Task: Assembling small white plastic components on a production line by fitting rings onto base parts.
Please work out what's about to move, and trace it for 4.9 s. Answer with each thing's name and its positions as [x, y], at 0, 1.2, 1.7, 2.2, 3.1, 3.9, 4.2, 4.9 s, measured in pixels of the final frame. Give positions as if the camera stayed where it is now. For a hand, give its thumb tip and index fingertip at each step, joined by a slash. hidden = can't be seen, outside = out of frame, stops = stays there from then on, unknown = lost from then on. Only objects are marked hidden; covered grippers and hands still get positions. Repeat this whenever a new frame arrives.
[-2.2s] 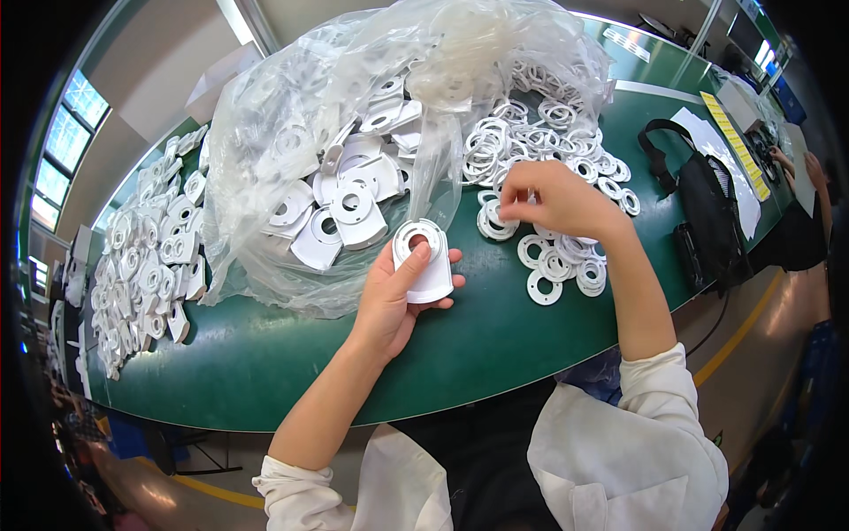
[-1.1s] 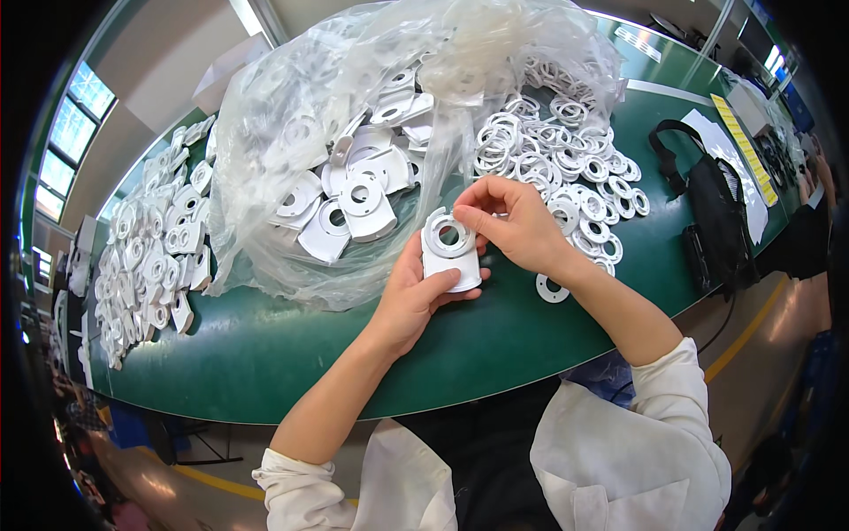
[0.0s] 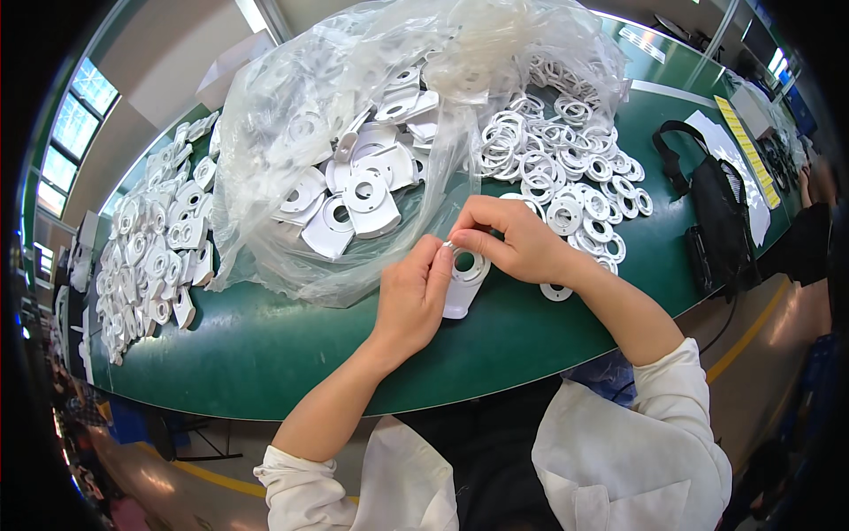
white plastic base plate: [463, 277] [471, 264] [449, 233] [461, 237] hidden hidden hidden hidden
white plastic base plate: [370, 202] [370, 202] [370, 202] [370, 202] [370, 202] [376, 196] [411, 215] [455, 255]
white plastic split ring: [464, 260] [457, 260] [438, 217] [457, 222] hidden hidden hidden hidden
white plastic split ring: hidden hidden hidden hidden hidden [515, 209] [515, 203] [461, 233]
white plastic washer ring: hidden hidden hidden hidden hidden [514, 209] [514, 205] [458, 236]
left hand: [445, 250]/[445, 266] [437, 245]/[430, 265] [432, 238]/[423, 226] [461, 262]/[442, 238] [107, 192]/[111, 205] [394, 219]/[350, 164] [410, 229]/[397, 173] [459, 232]/[472, 221]
right hand: [458, 241]/[461, 240] [462, 237]/[462, 236] [453, 216]/[452, 223] [455, 233]/[465, 219] [488, 182]/[484, 165] [516, 229]/[516, 192] [521, 217]/[511, 189] [478, 212]/[471, 201]

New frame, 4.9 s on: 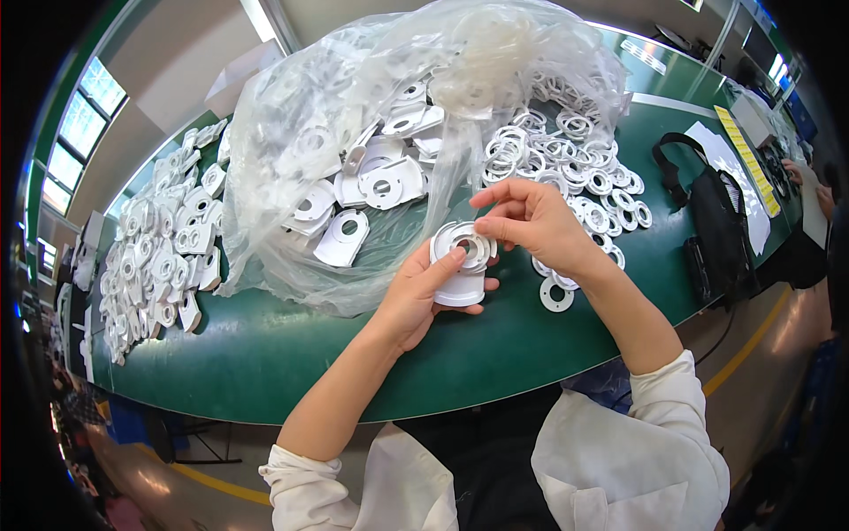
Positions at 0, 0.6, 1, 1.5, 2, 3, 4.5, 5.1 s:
white plastic base plate: [459, 267] [452, 266] [447, 255] [448, 252] [448, 252] [464, 270] [466, 240] [471, 268]
white plastic split ring: [464, 246] [468, 209] [457, 200] [448, 234] [449, 234] [470, 257] [453, 236] [458, 264]
white plastic washer ring: [462, 248] [447, 252] [444, 240] [449, 237] [450, 235] [468, 260] [454, 238] [458, 267]
left hand: [463, 244]/[475, 234] [452, 244]/[466, 237] [439, 242]/[458, 231] [437, 270]/[452, 228] [450, 250]/[453, 228] [460, 256]/[453, 257] [448, 241]/[462, 233] [443, 247]/[435, 264]
right hand: [481, 225]/[475, 214] [488, 200]/[476, 188] [483, 225]/[473, 211] [490, 243]/[472, 243] [489, 257]/[462, 253] [477, 245]/[471, 242] [473, 215]/[461, 217] [469, 244]/[462, 241]

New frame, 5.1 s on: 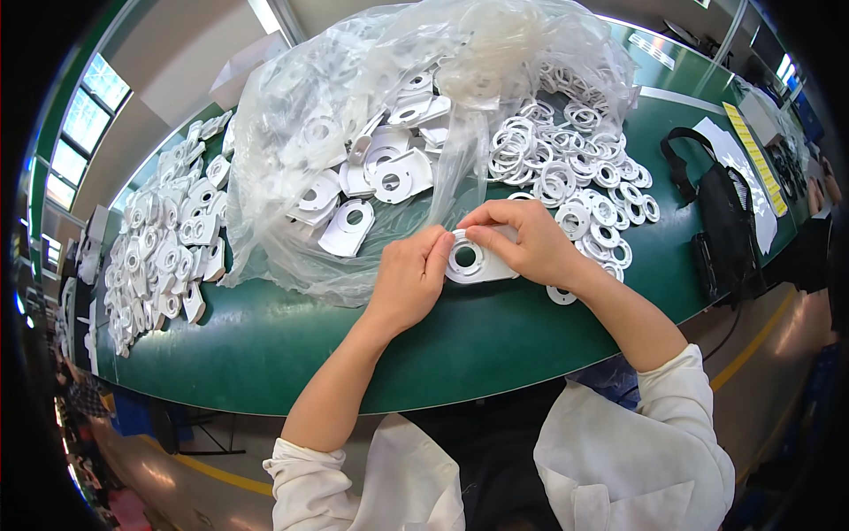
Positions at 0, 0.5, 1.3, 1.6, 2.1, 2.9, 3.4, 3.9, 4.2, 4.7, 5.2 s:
white plastic base plate: [478, 259] [461, 236] [473, 244] [479, 253] [469, 241] [475, 252] [467, 246] [471, 251] [474, 255] [457, 244] [445, 234]
white plastic split ring: [464, 255] [452, 226] [467, 226] [474, 236] [463, 222] [469, 235] [462, 228] [468, 233] [471, 238] [464, 229] [453, 219]
white plastic washer ring: [464, 258] [451, 227] [467, 228] [474, 239] [464, 225] [470, 236] [462, 229] [470, 236] [472, 241] [464, 232] [454, 222]
left hand: [449, 237]/[441, 254] [475, 252]/[447, 214] [482, 261]/[471, 230] [479, 272]/[472, 237] [472, 258]/[466, 227] [476, 264]/[471, 234] [472, 259]/[470, 231] [476, 266]/[466, 230] [479, 271]/[470, 238] [472, 255]/[468, 209] [446, 217]/[455, 207]
right hand: [475, 234]/[468, 232] [471, 212]/[467, 211] [478, 215]/[487, 214] [469, 232]/[498, 227] [475, 216]/[481, 216] [472, 223]/[487, 223] [478, 231]/[478, 222] [470, 221]/[481, 224] [469, 228]/[483, 229] [477, 214]/[472, 221] [485, 216]/[472, 203]

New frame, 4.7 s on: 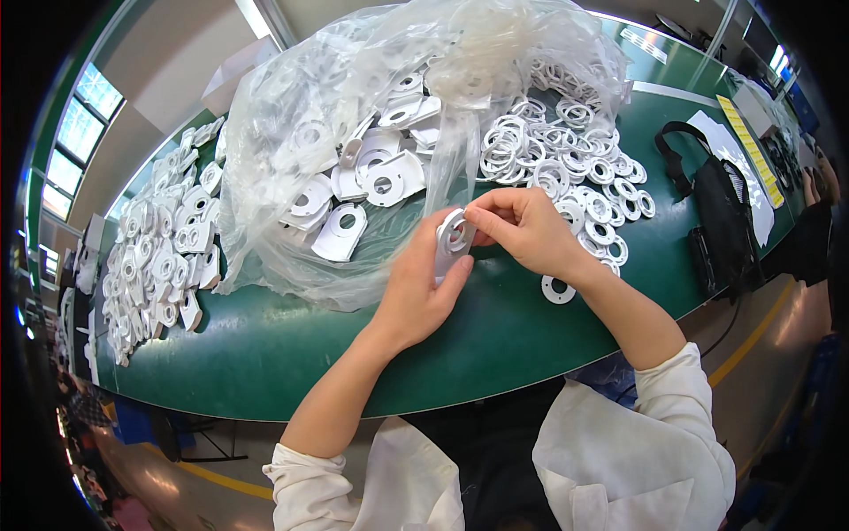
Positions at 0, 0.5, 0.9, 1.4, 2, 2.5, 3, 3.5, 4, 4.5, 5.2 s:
white plastic base plate: [450, 246] [438, 236] [428, 256] [422, 237] [446, 249] [419, 236] [434, 237] [408, 230] [470, 258] [461, 260] [459, 255]
white plastic split ring: [455, 231] [444, 221] [446, 238] [484, 281] stops
white plastic washer ring: [456, 234] [445, 224] [451, 240] [464, 250] [464, 250] [464, 250] [464, 250] [464, 250] hidden hidden hidden
white plastic washer ring: hidden hidden [519, 212] [517, 210] [444, 230] [417, 219] [431, 220] [403, 215] [473, 240] [468, 242] [459, 240]
white plastic split ring: hidden hidden hidden hidden hidden hidden [511, 196] [457, 214] [475, 238] [471, 236] [458, 232]
left hand: [465, 256]/[460, 210] [439, 219]/[448, 208] [410, 214]/[442, 239] [378, 205]/[435, 205] [431, 222]/[456, 220] [409, 216]/[428, 210] [444, 223]/[447, 215] [438, 230]/[410, 210] [473, 271]/[475, 229] [471, 257]/[470, 226] [442, 233]/[444, 238]
right hand: [469, 214]/[464, 222] [478, 217]/[464, 203] [536, 145]/[525, 140] [516, 216]/[515, 201] [467, 249]/[460, 232] [519, 194]/[510, 182] [508, 188]/[496, 179] [475, 208]/[470, 205] [473, 222]/[465, 213] [474, 217]/[467, 205] [465, 218]/[464, 223]

